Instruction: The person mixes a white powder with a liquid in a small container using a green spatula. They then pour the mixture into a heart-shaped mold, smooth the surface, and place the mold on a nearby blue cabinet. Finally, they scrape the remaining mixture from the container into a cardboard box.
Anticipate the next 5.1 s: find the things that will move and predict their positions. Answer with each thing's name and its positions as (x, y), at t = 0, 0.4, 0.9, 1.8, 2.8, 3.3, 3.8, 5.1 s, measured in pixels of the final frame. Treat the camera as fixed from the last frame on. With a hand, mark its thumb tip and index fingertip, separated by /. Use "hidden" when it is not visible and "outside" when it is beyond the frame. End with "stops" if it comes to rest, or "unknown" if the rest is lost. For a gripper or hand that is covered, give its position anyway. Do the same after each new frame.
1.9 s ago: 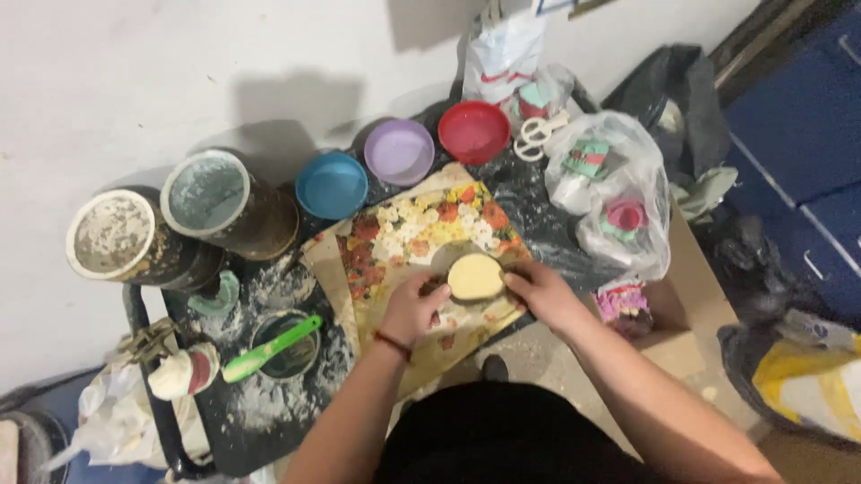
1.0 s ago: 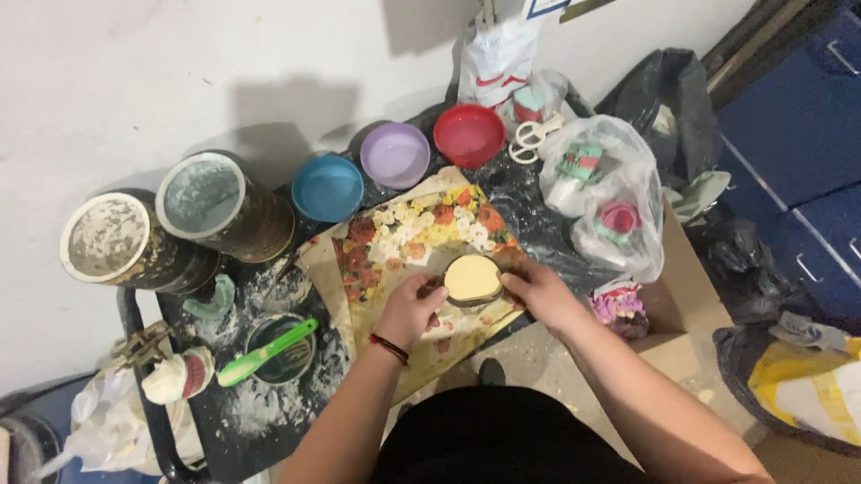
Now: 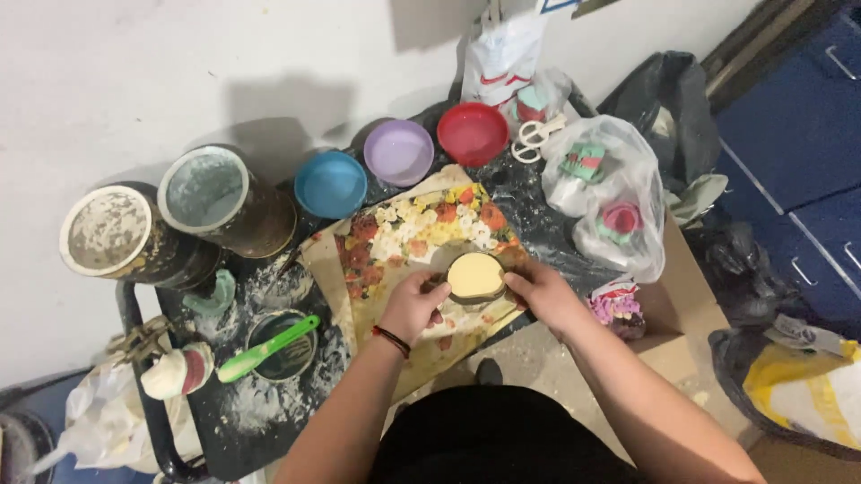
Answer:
left hand: (450, 282)/(438, 277) (448, 288)/(438, 282) (451, 285)/(442, 280) (428, 303)/(405, 284) (323, 346)/(277, 293) (326, 342)/(285, 291) (324, 344)/(284, 289) (328, 345)/(276, 294)
right hand: (506, 273)/(505, 276) (504, 274)/(503, 277) (506, 273)/(505, 282) (485, 251)/(502, 262) (343, 357)/(317, 345) (355, 340)/(336, 333) (474, 326)/(449, 307) (326, 370)/(298, 352)

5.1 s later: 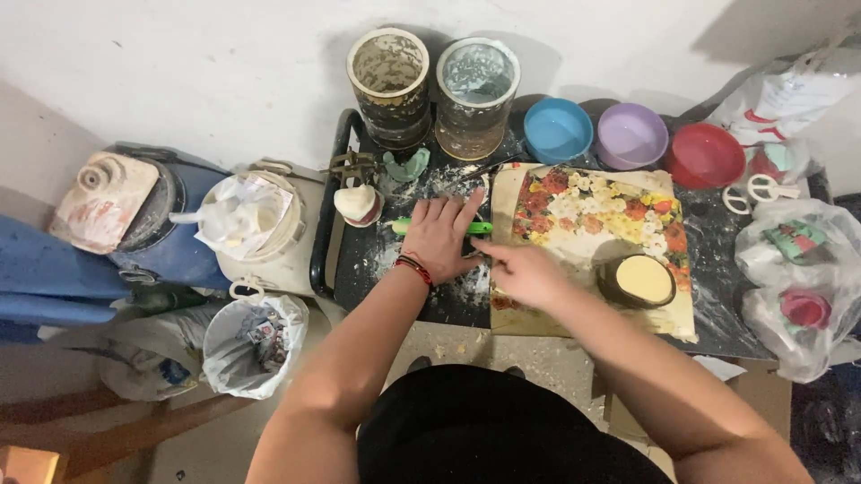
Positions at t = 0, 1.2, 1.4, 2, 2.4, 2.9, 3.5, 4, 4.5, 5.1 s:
left hand: (478, 259)/(480, 189) (605, 275)/(586, 261) (604, 274)/(588, 263) (608, 274)/(592, 264) (611, 272)/(594, 264) (614, 271)/(594, 260) (614, 273)/(594, 262) (616, 271)/(597, 260) (610, 271)/(593, 263) (610, 271)/(590, 259)
right hand: (490, 273)/(469, 246) (657, 293)/(650, 295) (667, 296)/(656, 298) (672, 297)/(663, 299) stops

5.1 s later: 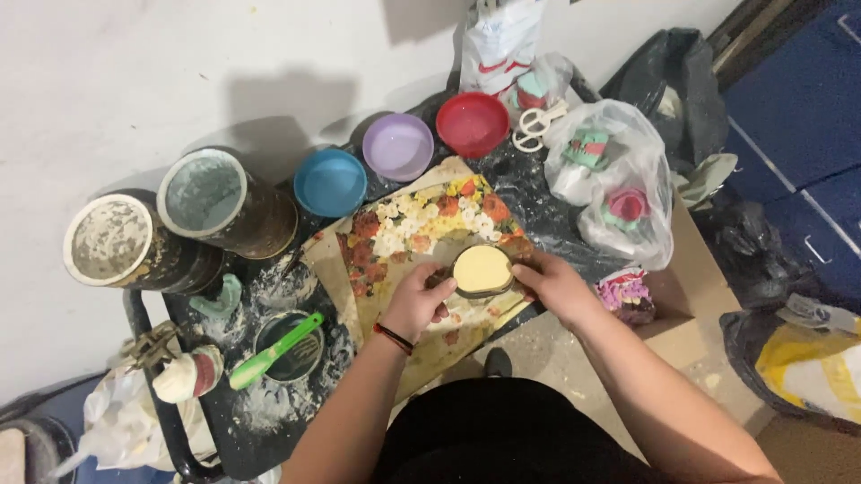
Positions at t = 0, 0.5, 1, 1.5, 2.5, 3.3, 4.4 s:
left hand: (457, 279)/(443, 270) (457, 280)/(442, 272) (362, 333)/(332, 309) (335, 378)/(270, 308) (334, 345)/(284, 294) (338, 349)/(283, 295) (334, 351)/(277, 297)
right hand: (514, 267)/(515, 268) (512, 272)/(510, 277) (466, 242)/(498, 259) (340, 340)/(338, 338) (422, 309)/(402, 311) (520, 261)/(505, 246) (388, 382)/(358, 354)

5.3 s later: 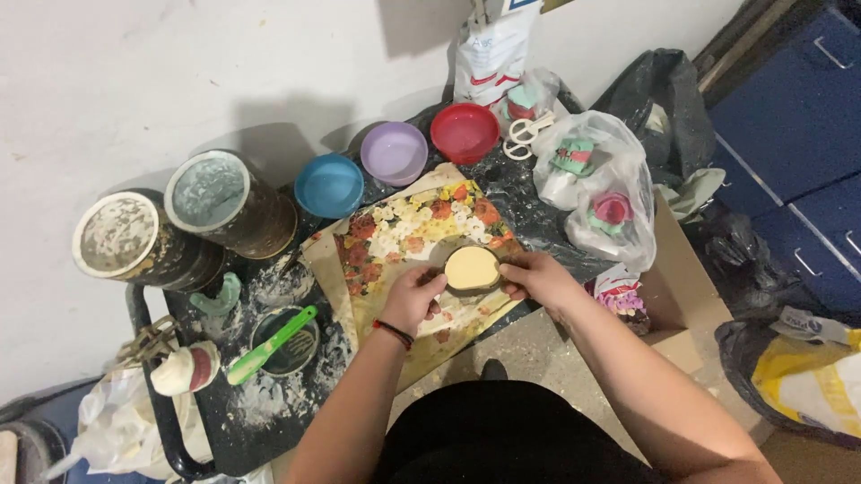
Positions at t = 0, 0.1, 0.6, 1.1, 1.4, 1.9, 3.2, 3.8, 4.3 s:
left hand: (445, 275)/(440, 274) (447, 278)/(441, 275) (450, 276)/(444, 275) (449, 278)/(443, 278) (448, 274)/(441, 271) (446, 275)/(438, 272) (431, 289)/(412, 276) (318, 378)/(259, 306) (322, 340)/(274, 290)
right hand: (499, 267)/(503, 267) (503, 267)/(506, 266) (507, 266)/(509, 268) (499, 266)/(505, 283) (508, 263)/(510, 267) (504, 266)/(508, 274) (490, 250)/(506, 265) (354, 289)/(365, 308) (337, 347)/(314, 345)

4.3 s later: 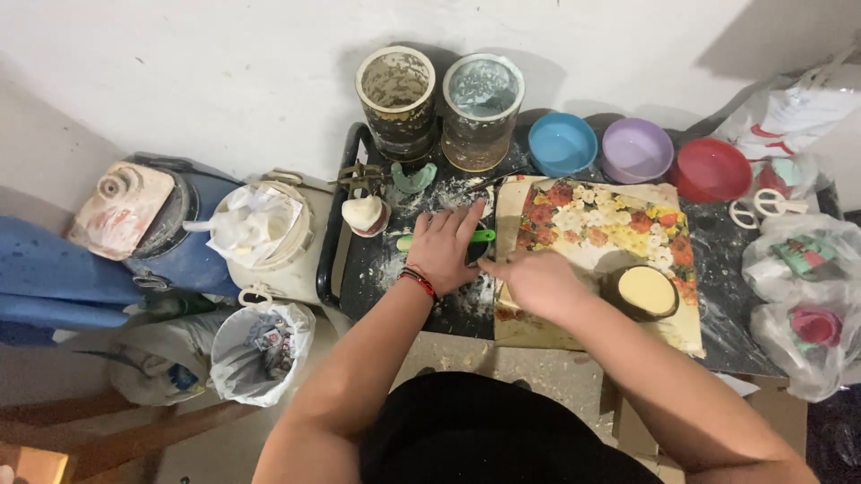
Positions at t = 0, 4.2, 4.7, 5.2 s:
right hand: (504, 277)/(479, 264) outside outside (726, 440)/(706, 407)

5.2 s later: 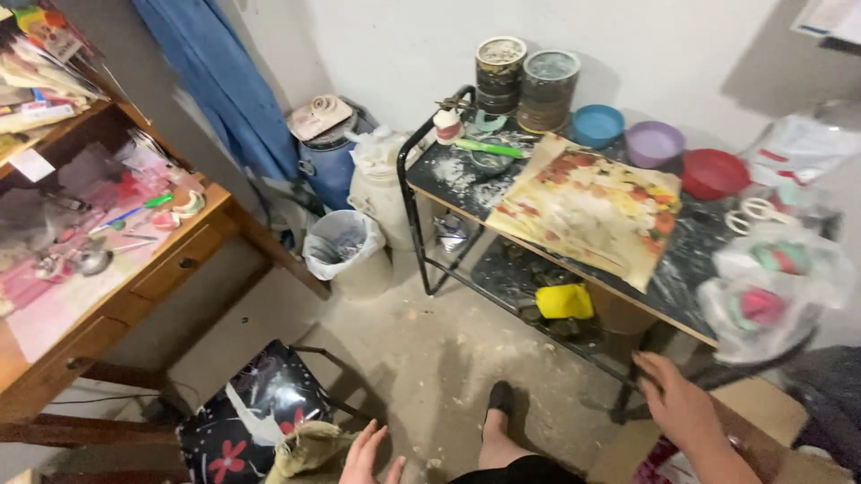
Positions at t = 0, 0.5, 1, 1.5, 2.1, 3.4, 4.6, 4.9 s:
green spatula: (490, 148) (490, 148) (493, 152) (541, 168) (581, 254) outside outside outside
small dark blue-gray mixing bowl: (491, 159) (491, 159) (491, 159) (504, 171) (577, 241) outside outside (850, 414)
left hand: (403, 457)/(385, 427) (406, 292)/(394, 274) (411, 209)/(394, 218) (483, 159)/(490, 163) (589, 207)/(612, 232) outside outside (838, 371)/outside
right hand: (644, 383)/(642, 357) (511, 176)/(508, 177) (497, 145)/(501, 146) (529, 150)/(540, 169) (571, 259)/(585, 243) outside outside outside

